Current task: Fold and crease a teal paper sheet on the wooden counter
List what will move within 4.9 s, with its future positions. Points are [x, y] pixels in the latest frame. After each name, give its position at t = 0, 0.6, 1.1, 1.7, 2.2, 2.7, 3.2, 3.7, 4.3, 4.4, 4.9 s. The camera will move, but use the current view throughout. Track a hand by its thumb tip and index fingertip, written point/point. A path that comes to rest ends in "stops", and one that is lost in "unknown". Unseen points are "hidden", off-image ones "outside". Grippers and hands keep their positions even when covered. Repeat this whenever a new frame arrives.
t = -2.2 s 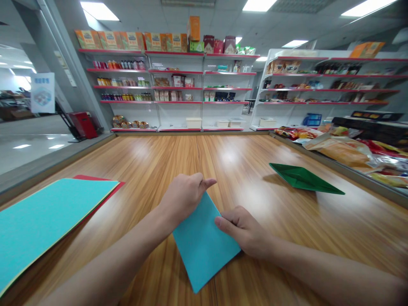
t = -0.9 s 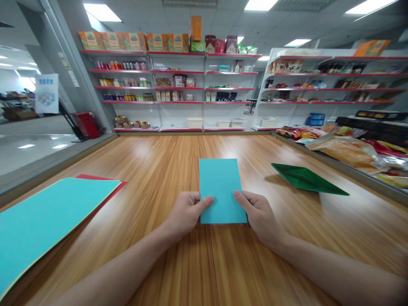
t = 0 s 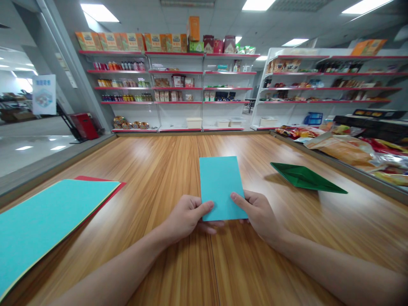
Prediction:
folded teal paper sheet: [221, 188] [213, 203] [213, 183] [215, 181] [212, 187] [214, 232] [215, 218] [211, 208] [210, 221] [211, 221] [213, 224]
left hand: [218, 202]/[221, 216] [200, 183]/[200, 196] [190, 177]/[198, 179] [192, 180]/[195, 186] [194, 179]/[191, 190] [201, 180]/[191, 200] [200, 186]/[197, 179] [204, 197]/[185, 178] [198, 184]/[194, 203] stops
right hand: [232, 193]/[236, 208] [226, 207]/[231, 220] [228, 199]/[232, 220] [235, 194]/[239, 211] [232, 200]/[238, 219] [231, 208]/[239, 224] [225, 203]/[237, 220] [225, 197]/[231, 214] [225, 200]/[233, 221] [226, 189]/[234, 209] [229, 179]/[236, 201]

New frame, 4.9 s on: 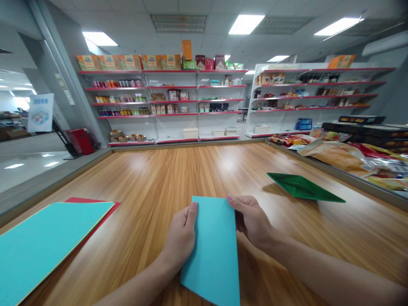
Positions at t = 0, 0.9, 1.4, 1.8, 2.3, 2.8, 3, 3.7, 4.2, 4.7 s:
right hand: [226, 195]/[235, 219] [226, 203]/[228, 208] [228, 203]/[232, 208] [229, 206]/[234, 208] [229, 202]/[230, 207] [230, 204]/[233, 210] [229, 204]/[233, 210] [228, 203]/[232, 212] [228, 204]/[230, 207] [228, 204]/[230, 206]

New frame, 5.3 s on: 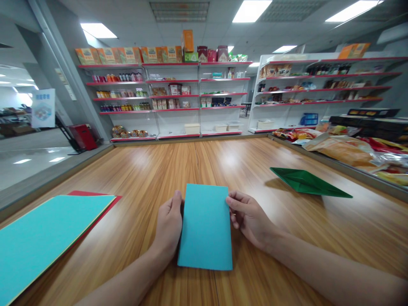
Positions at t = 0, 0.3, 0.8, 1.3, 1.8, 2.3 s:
folded teal paper sheet: [206, 224] [209, 226] [206, 232] [208, 234] [206, 239] [217, 178]
left hand: [184, 192]/[182, 212] [182, 190]/[191, 191] [200, 201]/[200, 203] [195, 195]/[198, 195] [196, 195]/[195, 211] [183, 186]/[165, 163]
right hand: [225, 199]/[228, 204] [226, 197]/[230, 204] [223, 202]/[226, 208] [223, 202]/[226, 209] [222, 205]/[224, 213] [233, 196]/[225, 194]

